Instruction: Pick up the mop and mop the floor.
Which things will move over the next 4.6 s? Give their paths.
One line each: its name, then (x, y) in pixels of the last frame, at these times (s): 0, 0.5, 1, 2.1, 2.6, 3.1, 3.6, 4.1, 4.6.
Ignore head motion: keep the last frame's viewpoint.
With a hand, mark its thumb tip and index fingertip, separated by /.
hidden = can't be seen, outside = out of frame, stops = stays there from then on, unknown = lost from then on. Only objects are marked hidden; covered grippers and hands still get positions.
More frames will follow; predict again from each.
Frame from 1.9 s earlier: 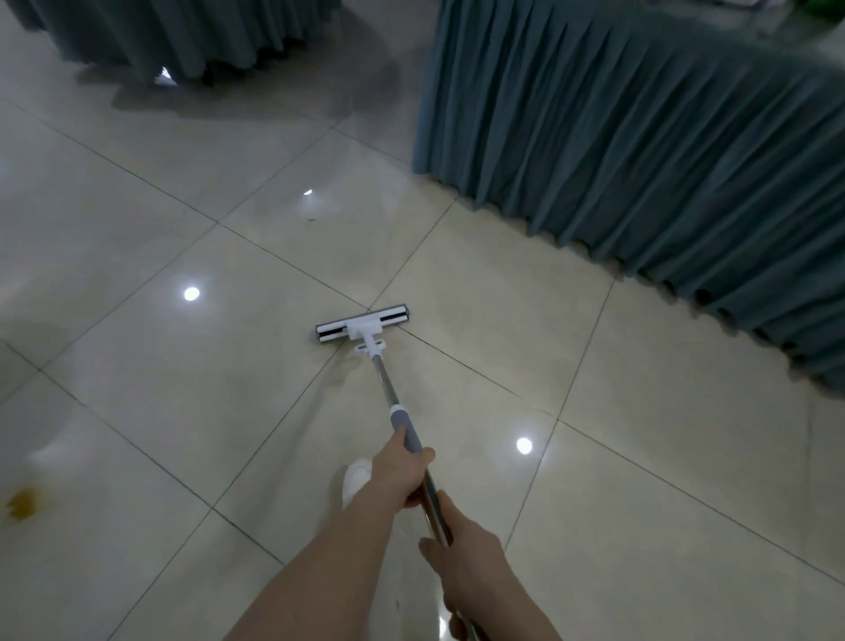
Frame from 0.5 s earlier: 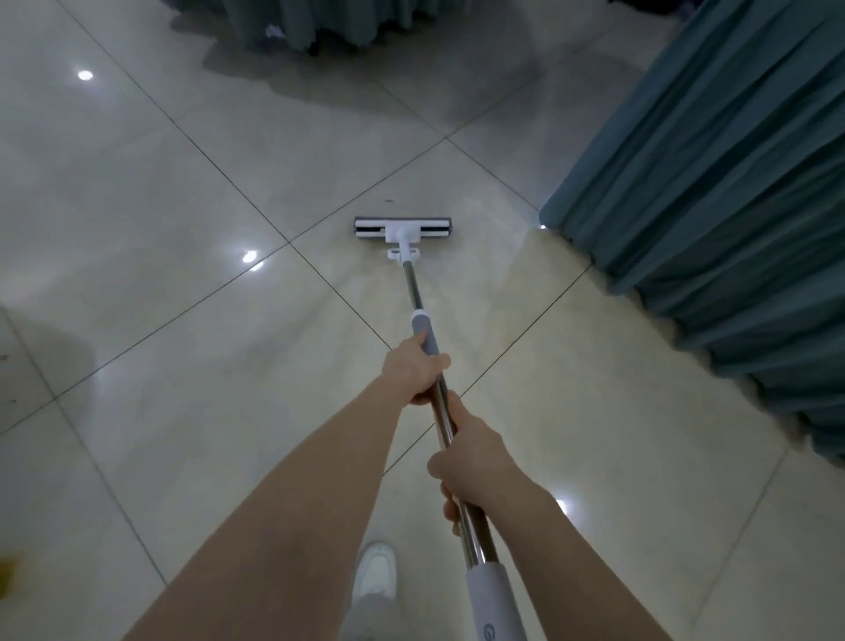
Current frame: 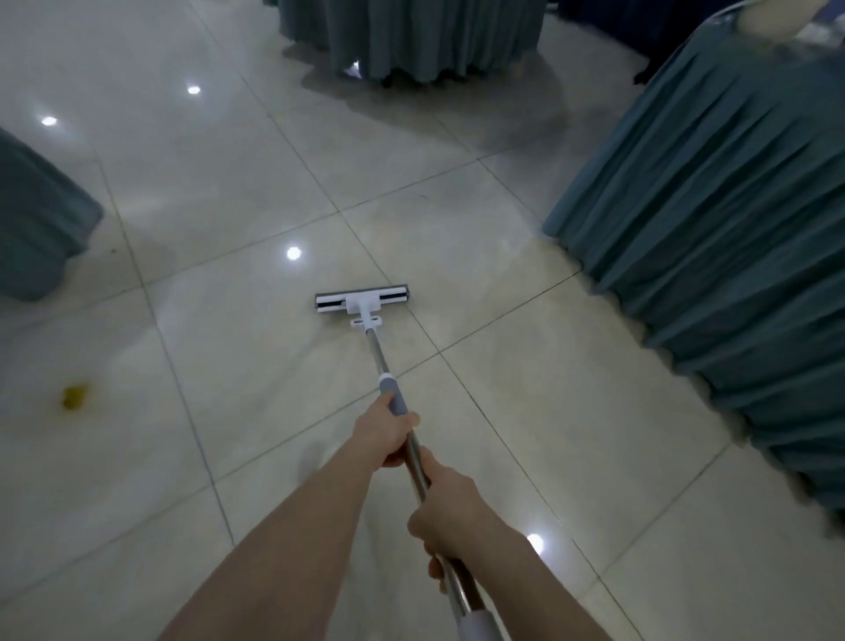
white and steel mop: (393, 394) (317, 571) (221, 475) outside outside outside outside outside outside
left hand: (415, 415)/(393, 392) (361, 587)/(339, 558) (268, 489)/(256, 469) (4, 616)/(15, 572) outside outside outside outside outside
right hand: (422, 517)/(414, 446) outside outside/(235, 540) outside outside outside outside outside outside

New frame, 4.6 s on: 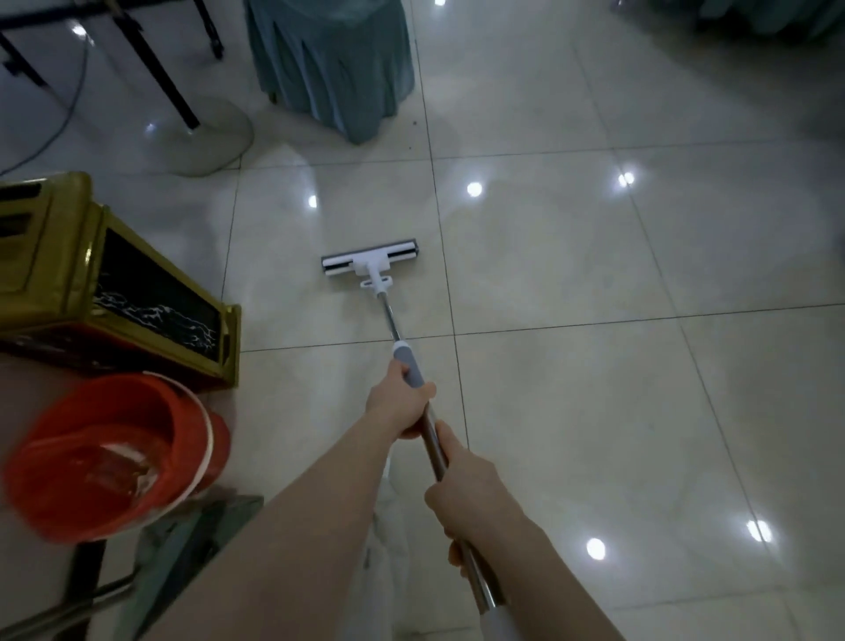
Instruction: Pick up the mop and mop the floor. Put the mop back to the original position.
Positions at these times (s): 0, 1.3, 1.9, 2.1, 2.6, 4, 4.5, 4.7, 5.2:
white and steel mop: (409, 363) (425, 605) outside outside outside hidden hidden hidden hidden
left hand: (431, 385)/(412, 372) outside outside outside outside unknown
right hand: (444, 483)/(435, 408) outside outside unknown

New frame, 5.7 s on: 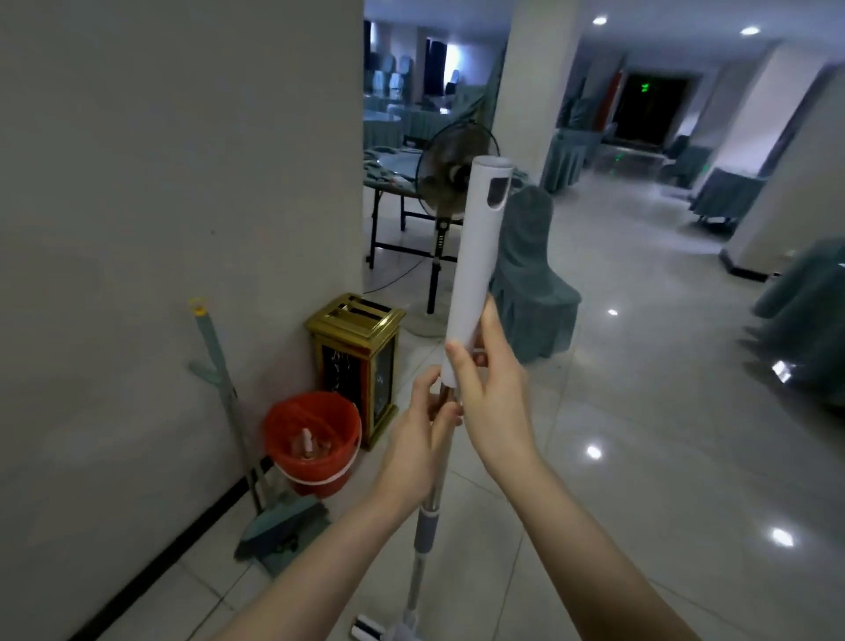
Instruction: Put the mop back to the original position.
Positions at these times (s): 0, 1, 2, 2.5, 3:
white and steel mop: (426, 527) outside outside outside outside
left hand: (456, 400)/(448, 362) outside outside outside outside
right hand: (450, 339)/(484, 284) outside outside outside outside

